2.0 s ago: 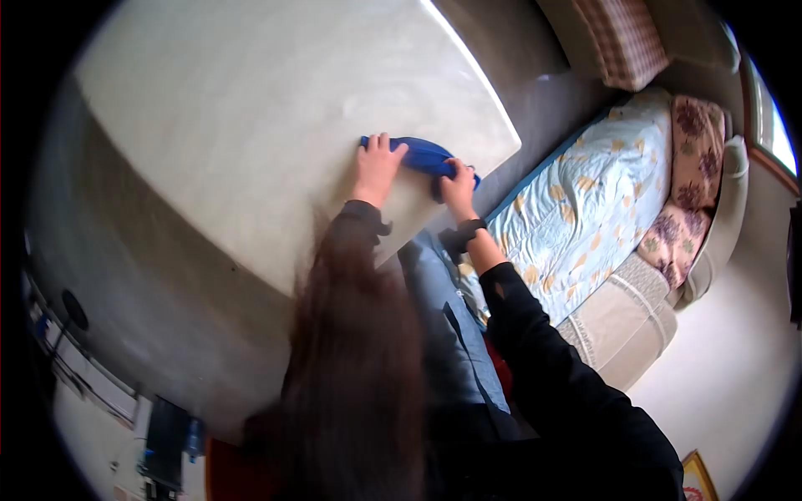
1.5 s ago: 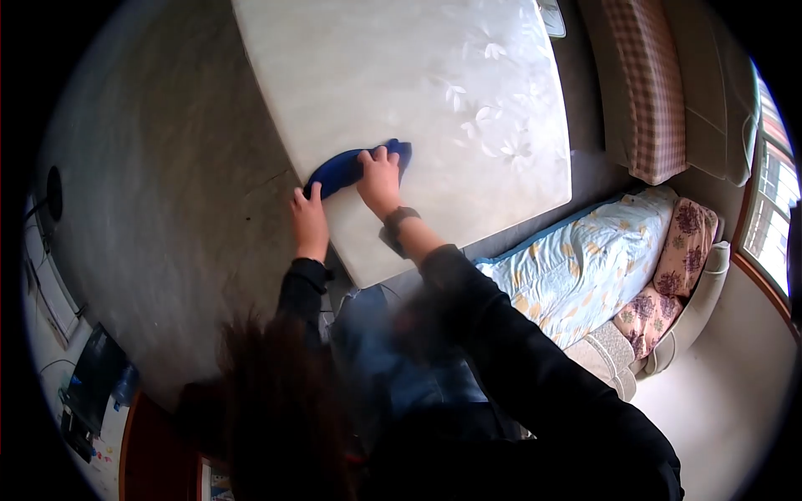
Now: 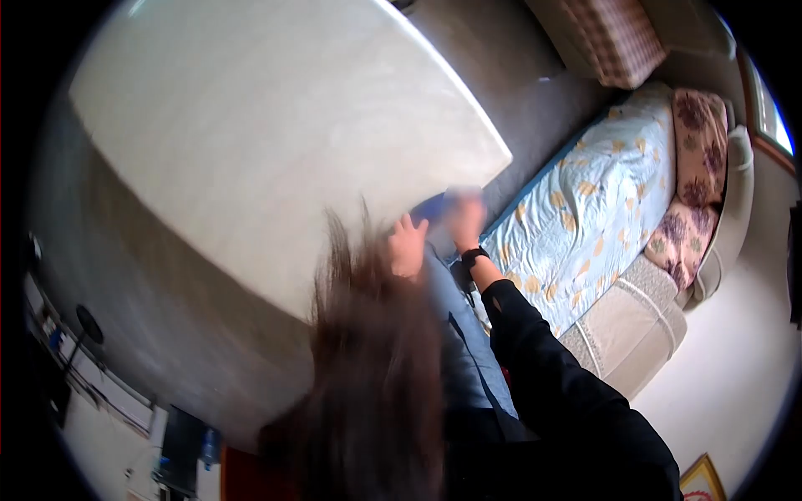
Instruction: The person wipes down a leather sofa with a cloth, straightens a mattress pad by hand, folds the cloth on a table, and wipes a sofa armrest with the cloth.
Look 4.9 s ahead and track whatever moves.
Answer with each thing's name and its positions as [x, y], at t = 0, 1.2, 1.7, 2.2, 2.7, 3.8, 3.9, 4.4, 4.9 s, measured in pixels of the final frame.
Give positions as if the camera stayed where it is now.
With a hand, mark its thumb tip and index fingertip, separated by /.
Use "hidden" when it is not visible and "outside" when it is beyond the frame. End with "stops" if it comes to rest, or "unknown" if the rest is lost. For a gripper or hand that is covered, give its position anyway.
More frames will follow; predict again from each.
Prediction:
blue cloth: [434, 208] [331, 263] [331, 267] [212, 253] [205, 242] [157, 177] [136, 138] [90, 89] [141, 78]
left hand: [412, 234]/[418, 225] [300, 283]/[301, 271] [299, 294]/[303, 278] [182, 250]/[190, 242] [174, 238]/[181, 231] [133, 195]/[140, 183] [115, 163]/[121, 152] [80, 124]/[81, 113] [129, 128]/[132, 115]
right hand: [453, 213]/[452, 201] [345, 274]/[339, 265] [346, 276]/[339, 265] [236, 267]/[229, 255] [228, 253]/[220, 243] [171, 177]/[167, 167] [147, 132]/[144, 125] [92, 83]/[92, 80] [148, 70]/[144, 68]

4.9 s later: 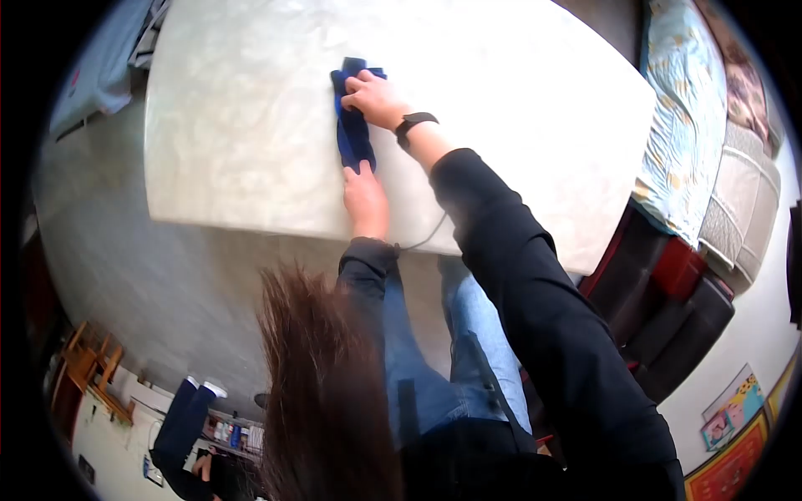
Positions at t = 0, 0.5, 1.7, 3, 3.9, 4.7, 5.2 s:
blue cloth: [352, 120] [600, 176] [439, 131] [448, 4] [514, 55] [517, 233] [320, 186]
left hand: [370, 180]/[364, 165] [576, 208]/[580, 200] [388, 166]/[397, 155] [431, 44]/[439, 33] [482, 65]/[481, 60] [481, 240]/[492, 235] [279, 219]/[289, 198]
right hand: [361, 107]/[348, 107] [607, 175]/[605, 170] [463, 132]/[449, 120] outside [534, 57]/[530, 47] [530, 246]/[533, 234] [352, 188]/[350, 174]

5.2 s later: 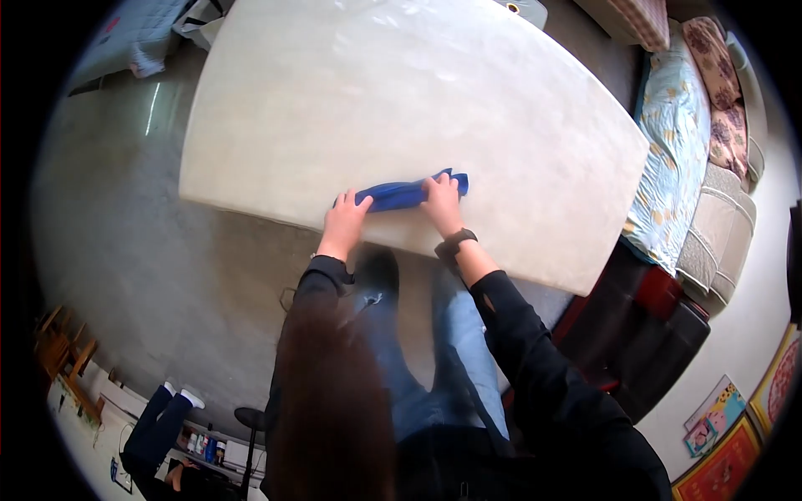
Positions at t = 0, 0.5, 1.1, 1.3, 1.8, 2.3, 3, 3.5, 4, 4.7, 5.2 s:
blue cloth: [402, 194] [413, 195] [528, 251] [528, 253] [515, 252] [292, 208] [210, 175] [420, 176] [396, 221] [178, 95] [298, 89]
left hand: [356, 219]/[372, 201] [360, 215]/[371, 199] [493, 251]/[501, 246] [496, 255]/[504, 248] [477, 263]/[487, 256] [253, 221]/[264, 208] [184, 204]/[190, 187] [377, 169]/[390, 163] [344, 219]/[363, 215] [147, 122]/[155, 110] [250, 84]/[266, 79]
right hand: [429, 202]/[429, 188] [436, 203]/[430, 192] [539, 265]/[538, 256] [539, 265]/[540, 256] [527, 264]/[527, 254] [317, 220]/[310, 207] [227, 173]/[220, 169] [441, 200]/[438, 183] [418, 237]/[416, 221] [188, 92]/[187, 88] [316, 106]/[316, 93]

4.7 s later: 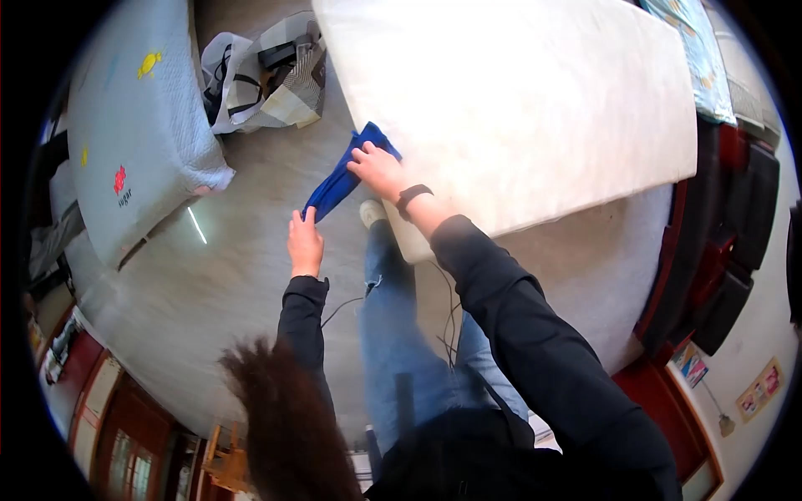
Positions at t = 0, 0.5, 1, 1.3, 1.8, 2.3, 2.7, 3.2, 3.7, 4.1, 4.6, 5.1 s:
blue cloth: [342, 179] [496, 120] [583, 168] [584, 169] [485, 20] outside [424, 35] [562, 168] [562, 178] [498, 113] [417, 76] [423, 137]
left hand: [313, 225]/[315, 209] [447, 132]/[457, 122] [557, 165]/[565, 160] [550, 163]/[563, 160] [432, 36]/[445, 21] [322, 50]/[327, 34] [408, 96]/[420, 76] [523, 187]/[536, 183] [521, 174]/[535, 172] [450, 92]/[469, 87] [354, 76]/[379, 63] [374, 125]/[390, 120]
right hand: [362, 170]/[355, 166] [524, 130]/[516, 119] [587, 189]/[594, 175] [587, 191]/[593, 177] [505, 32]/[502, 15] outside [439, 34]/[428, 22] [572, 182]/[573, 166] [565, 196]/[571, 184] [505, 141]/[513, 129] [434, 99]/[441, 82] [441, 159]/[440, 149]

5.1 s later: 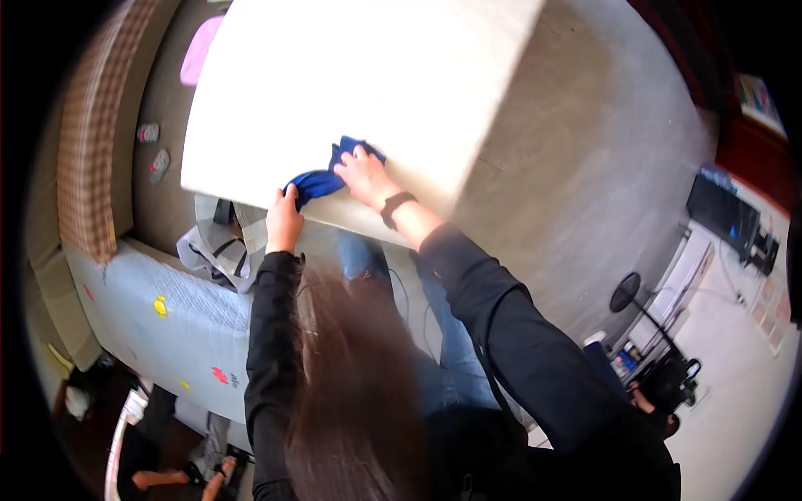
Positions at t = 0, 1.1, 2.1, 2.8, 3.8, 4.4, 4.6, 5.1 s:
blue cloth: [325, 178] [441, 214] [411, 210] [591, 293] [767, 192] hidden hidden hidden
left hand: [292, 209]/[296, 195] [402, 231]/[413, 219] [387, 231]/[399, 213] [560, 296]/[568, 287] [760, 170]/[762, 161] unknown
right hand: [351, 177]/[341, 173] [460, 233]/[456, 210] [413, 228]/[419, 195] [600, 308]/[608, 291] [769, 219]/[771, 211] unknown

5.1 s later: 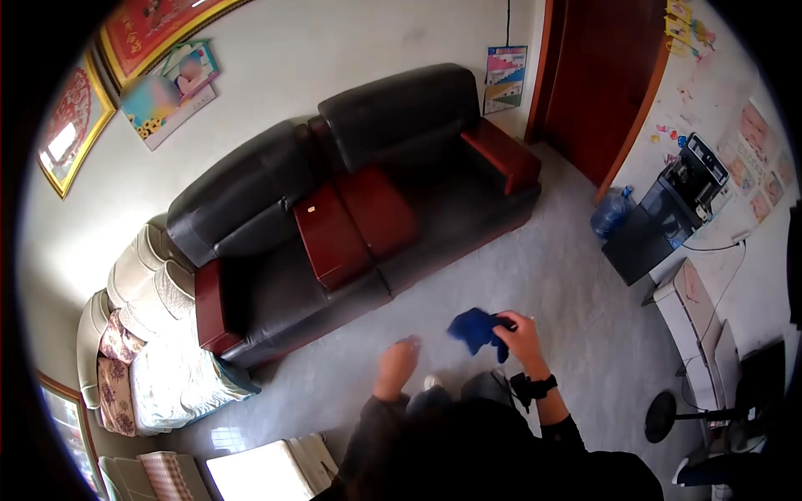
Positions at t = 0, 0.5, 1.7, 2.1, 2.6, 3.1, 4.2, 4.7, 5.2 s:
blue cloth: [477, 331] [503, 244] [392, 155] [374, 161] [367, 155] [384, 156] [390, 139] [383, 149] [389, 172]
left hand: [416, 346]/[418, 343] [411, 253]/[412, 253] [382, 163]/[381, 156] [366, 156]/[372, 164] [371, 159]/[373, 162] [375, 161]/[377, 166] [355, 186]/[351, 188] [377, 156]/[383, 162] [381, 170]/[386, 174]
right hand: [495, 332]/[496, 322] [511, 229]/[509, 231] [394, 139]/[390, 147] [379, 137]/[380, 138] [373, 148]/[376, 146] [389, 143]/[387, 146] [394, 128]/[391, 130] [387, 137]/[383, 139] [398, 178]/[391, 162]

